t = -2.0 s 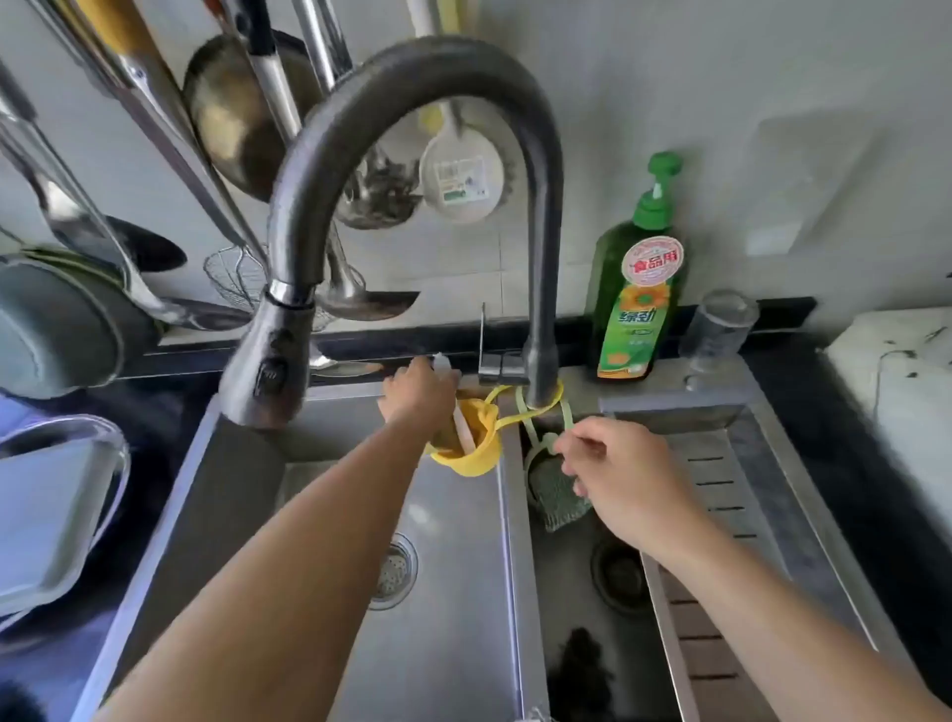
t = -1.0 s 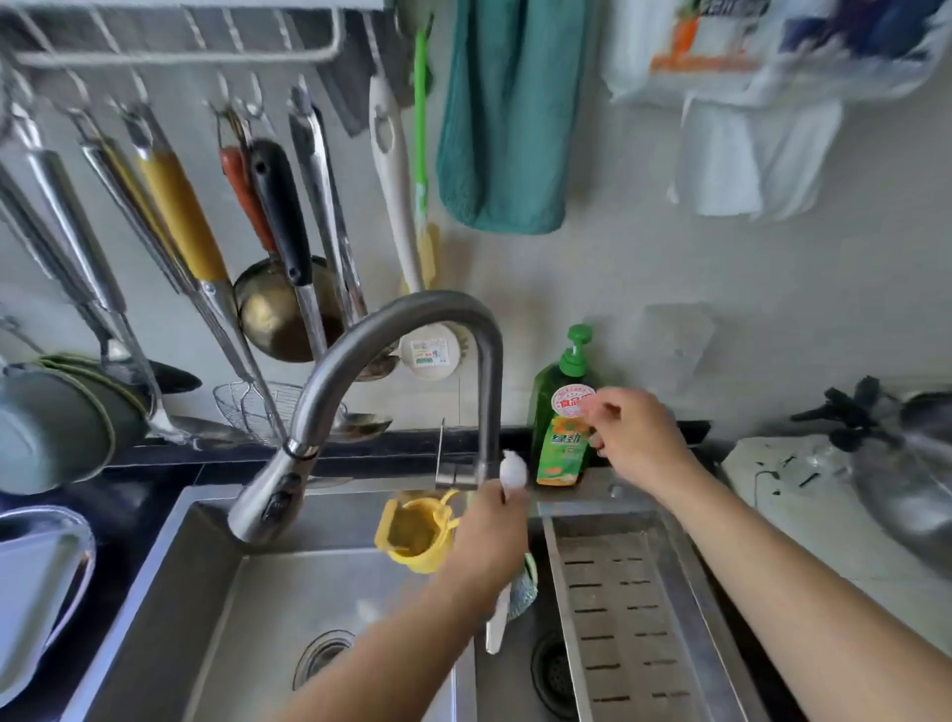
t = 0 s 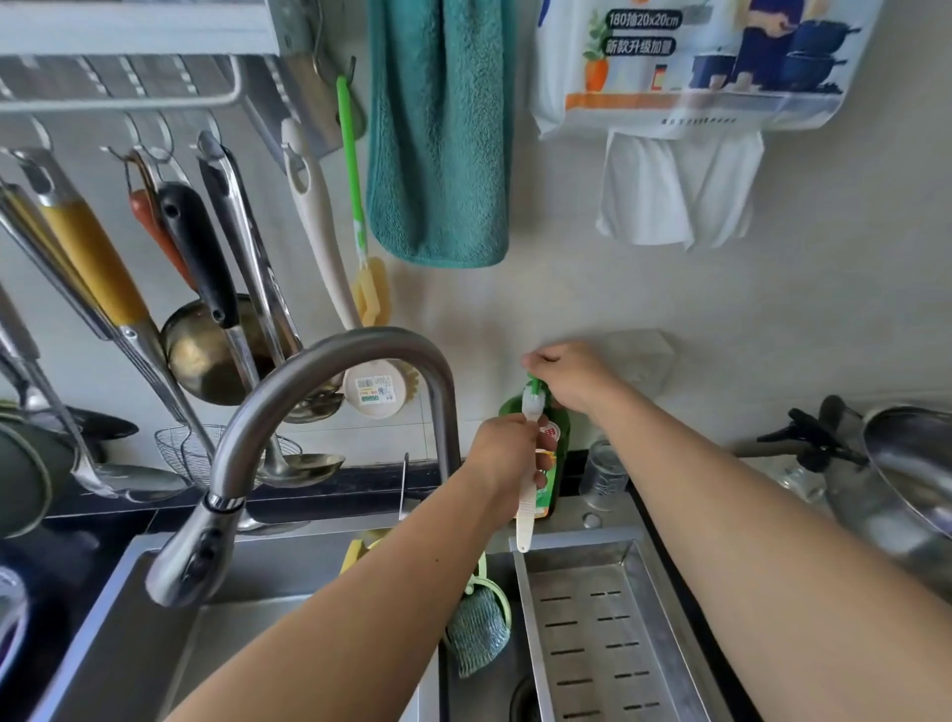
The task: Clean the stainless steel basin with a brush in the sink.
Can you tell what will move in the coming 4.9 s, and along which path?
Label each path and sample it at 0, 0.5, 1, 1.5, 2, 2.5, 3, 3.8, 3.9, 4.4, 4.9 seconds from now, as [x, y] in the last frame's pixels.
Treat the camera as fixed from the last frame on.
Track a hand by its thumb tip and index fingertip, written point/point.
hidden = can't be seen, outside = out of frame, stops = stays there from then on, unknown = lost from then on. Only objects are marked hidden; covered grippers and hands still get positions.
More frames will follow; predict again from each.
white cleaning brush: [528, 469] [518, 480] outside outside [165, 691] [185, 684] [195, 674] [232, 662] [228, 664] [161, 720] outside
gooseneck metal faucet: [357, 347] [357, 347] [357, 347] [313, 348] [421, 315] [412, 313] [404, 309] [387, 313] [385, 314] [368, 323] [279, 359]
left hand: [526, 434]/[552, 427] [520, 443]/[541, 435] outside outside/[101, 713] [178, 638]/[193, 626] [186, 635]/[210, 613] [187, 587]/[227, 590] [224, 582]/[255, 581] [220, 582]/[252, 584] [160, 631]/[194, 627] outside
right hand: [523, 355]/[522, 363] [524, 356]/[523, 363] [408, 536]/[390, 552] [223, 420]/[227, 474] [405, 481]/[415, 482] [409, 486]/[414, 489] [405, 485]/[411, 483] [402, 492]/[406, 487] [403, 491]/[407, 485] [400, 498]/[408, 507] outside

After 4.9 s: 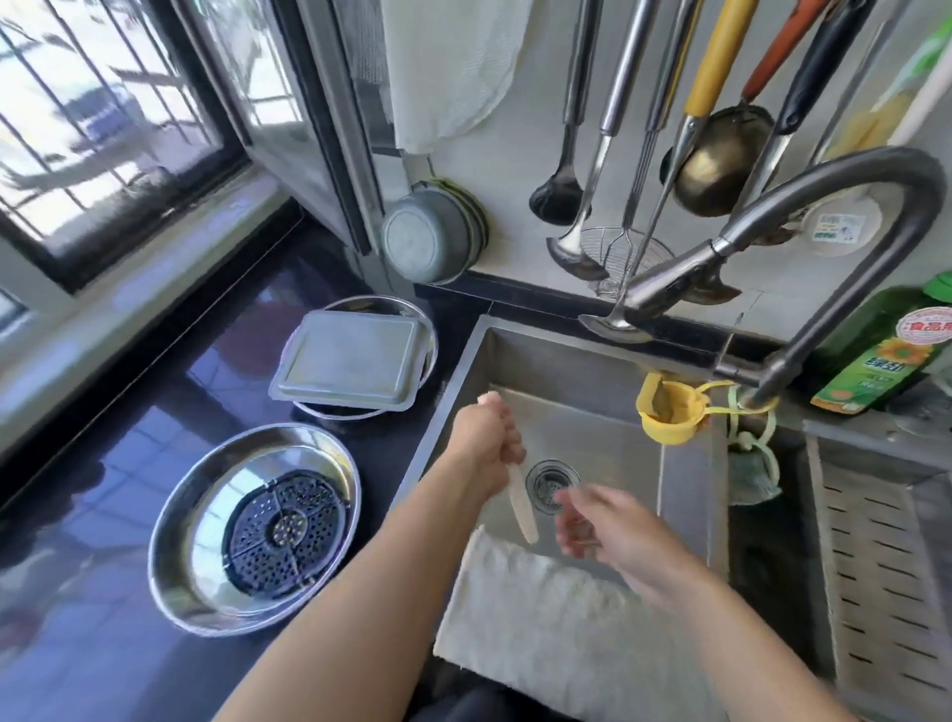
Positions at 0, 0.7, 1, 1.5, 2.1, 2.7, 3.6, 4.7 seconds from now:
white cleaning brush: [512, 476] [503, 487] [549, 477] [553, 497] [605, 505] [568, 512] [486, 507] [502, 518]
black perforated steamer disc: [286, 531] [286, 531] [286, 531] [286, 531] [286, 531] [286, 531] [275, 508] [348, 373]
left hand: [496, 409]/[502, 413] [483, 428]/[488, 424] [535, 429]/[541, 421] [531, 428]/[541, 442] [529, 407]/[549, 455] [449, 493]/[458, 481] [226, 508]/[243, 508] [239, 527]/[245, 514]
right hand: [572, 490]/[554, 505] [513, 500]/[492, 517] [557, 493]/[535, 511] [564, 512]/[541, 530] [614, 518]/[586, 529] [577, 520]/[554, 534] [495, 519]/[474, 534] [511, 530]/[492, 543]

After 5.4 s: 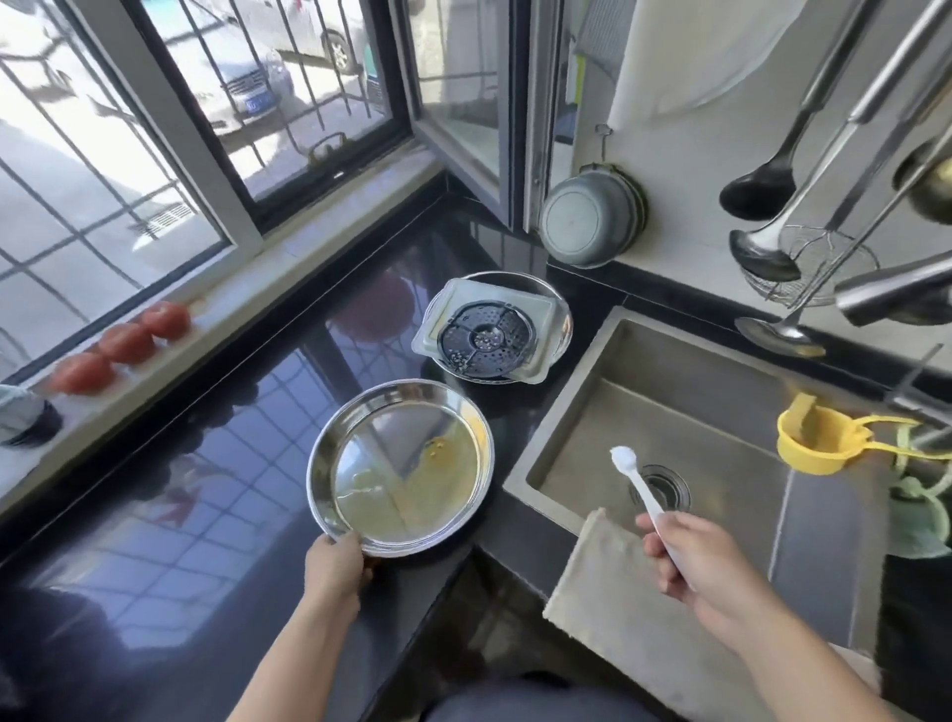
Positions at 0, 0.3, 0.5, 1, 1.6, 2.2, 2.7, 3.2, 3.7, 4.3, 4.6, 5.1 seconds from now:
white cleaning brush: [653, 506] [693, 523] [760, 524] [950, 606] [861, 504] [825, 525] [726, 430] [670, 429] [707, 426] [679, 427] [658, 429] [667, 430]
round stainless steel basin: [400, 467] [404, 453] [452, 446] [671, 437] [686, 448] [697, 456] [689, 461] [668, 458] [675, 464] [690, 469] [685, 464] [679, 468]
left hand: [359, 539]/[361, 538] [354, 507]/[357, 522] [382, 489]/[383, 499] [584, 468]/[591, 453] [626, 432]/[623, 423] [625, 433]/[628, 430] [619, 433]/[623, 424] [615, 425]/[621, 422] [618, 423]/[636, 413] [626, 420]/[653, 411] [620, 417]/[649, 405] [627, 420]/[661, 410]
right hand: [656, 517]/[635, 525] [690, 527]/[668, 531] [757, 530]/[733, 531] [940, 599]/[899, 607] [868, 519]/[845, 521] [841, 540]/[824, 556] [725, 437]/[715, 412] [675, 434]/[663, 404] [717, 428]/[696, 395] [684, 432]/[665, 407] [665, 435]/[646, 416] [672, 438]/[649, 415]

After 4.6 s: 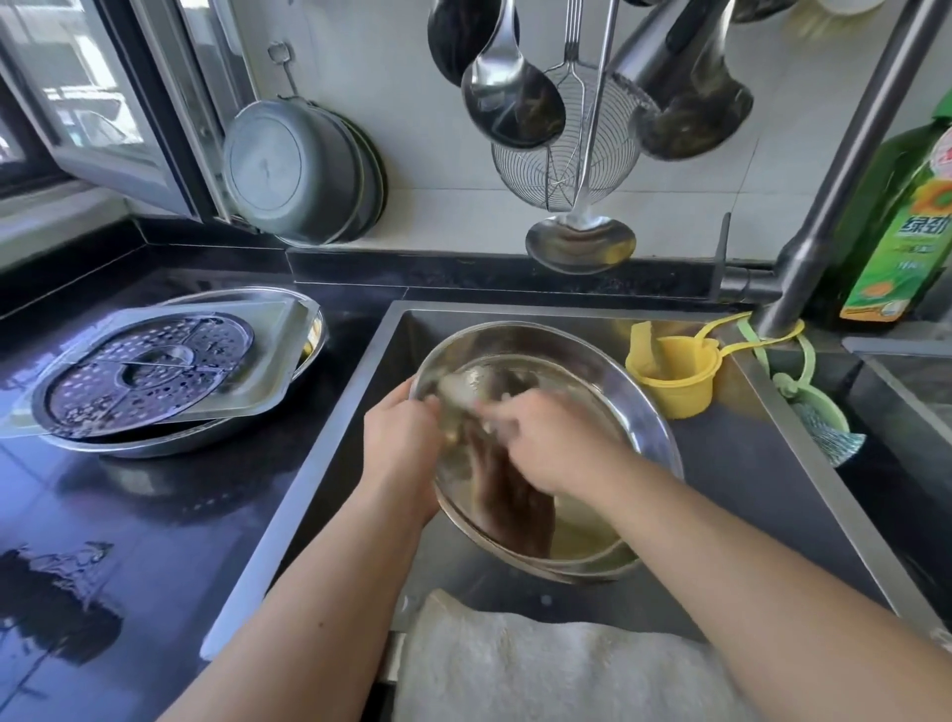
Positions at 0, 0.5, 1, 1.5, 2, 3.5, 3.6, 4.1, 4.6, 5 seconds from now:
white cleaning brush: [494, 420] [505, 415] [505, 408] [481, 448] [512, 407] [500, 488] [539, 524] [506, 496] [484, 456] [484, 433]
round stainless steel basin: [546, 451] [540, 458] [540, 451] [532, 446] [552, 451] [519, 442] [499, 441] [499, 432] [514, 427] [525, 434]
left hand: [431, 419]/[463, 382] [440, 417]/[479, 377] [431, 405]/[454, 369] [428, 395]/[451, 367] [435, 405]/[460, 379] [413, 393]/[437, 382] [409, 391]/[434, 371] [407, 402]/[412, 394] [408, 407]/[422, 399] [414, 409]/[435, 390]
right hand: [505, 423]/[471, 409] [516, 425]/[474, 404] [515, 415]/[474, 384] [482, 450]/[438, 424] [516, 412]/[473, 382] [503, 487]/[464, 481] [558, 507]/[501, 521] [518, 497]/[486, 486] [487, 457]/[458, 438] [485, 437]/[457, 421]

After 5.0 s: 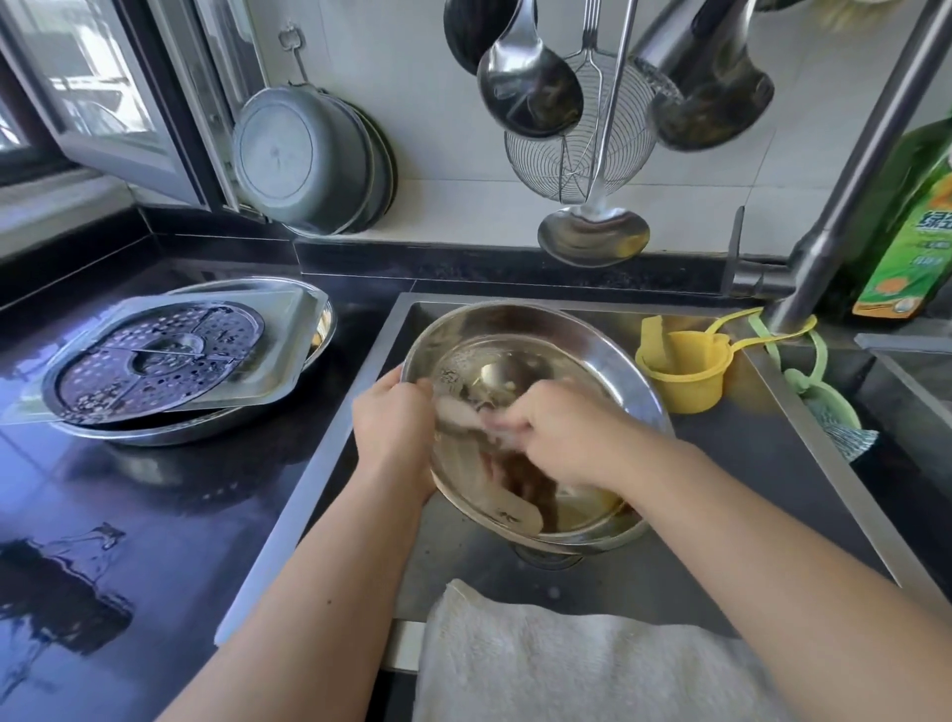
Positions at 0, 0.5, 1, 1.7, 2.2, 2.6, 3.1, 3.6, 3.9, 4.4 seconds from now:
white cleaning brush: [495, 426] [536, 399] [501, 428] [586, 390] [551, 391] [574, 379] [529, 411] [553, 385] [514, 413] [537, 416]
round stainless steel basin: [537, 427] [542, 438] [549, 436] [551, 448] [546, 450] [541, 435] [538, 432] [530, 418] [517, 404] [511, 416]
left hand: [426, 401]/[448, 382] [438, 390]/[458, 370] [443, 387]/[467, 360] [455, 383]/[474, 346] [447, 390]/[468, 352] [440, 389]/[462, 355] [436, 386]/[457, 353] [429, 387]/[447, 363] [415, 387]/[432, 366] [416, 386]/[434, 362]
right hand: [497, 429]/[469, 413] [543, 397]/[521, 384] [501, 428]/[478, 408] [592, 392]/[573, 381] [567, 387]/[541, 369] [584, 379]/[558, 362] [533, 410]/[511, 400] [561, 386]/[539, 382] [516, 409]/[493, 403] [541, 411]/[518, 405]

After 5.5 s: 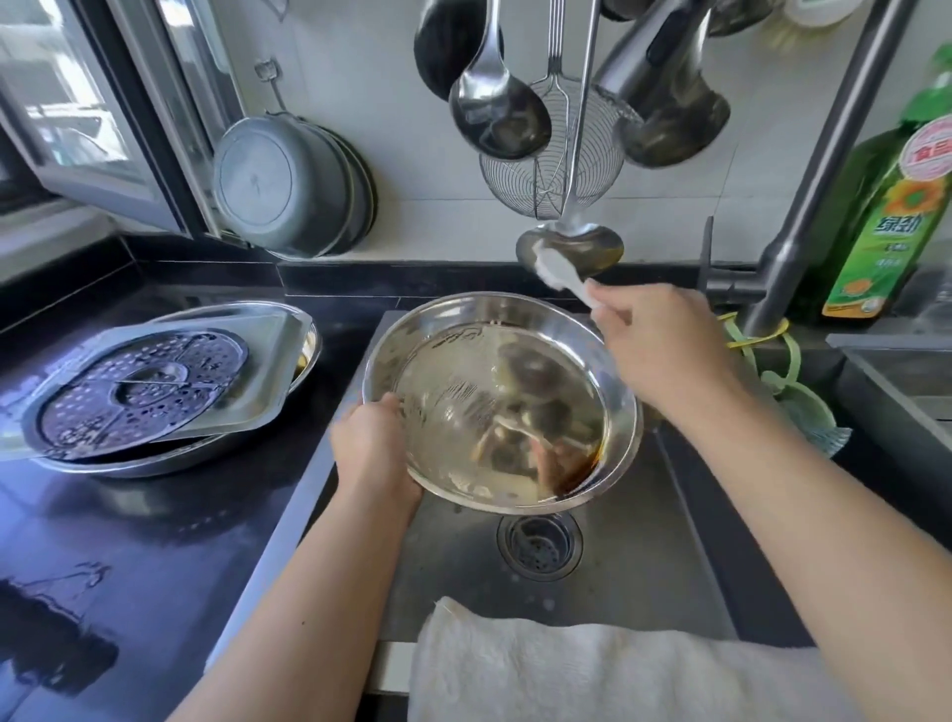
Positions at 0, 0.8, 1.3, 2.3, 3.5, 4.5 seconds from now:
white cleaning brush: [589, 301] [583, 495] [561, 452] [600, 506] [541, 442] [625, 349]
round stainless steel basin: [501, 402] [562, 442] [565, 447] [549, 446] [518, 425] [563, 487]
left hand: [403, 402]/[408, 388] [441, 435]/[462, 436] [436, 430]/[457, 434] [428, 424]/[443, 421] [418, 433]/[432, 425] [465, 440]/[475, 458]
right hand: [602, 302]/[584, 279] [602, 483]/[573, 490] [575, 450]/[550, 449] [605, 494]/[574, 499] [560, 430]/[548, 450] [622, 363]/[634, 366]

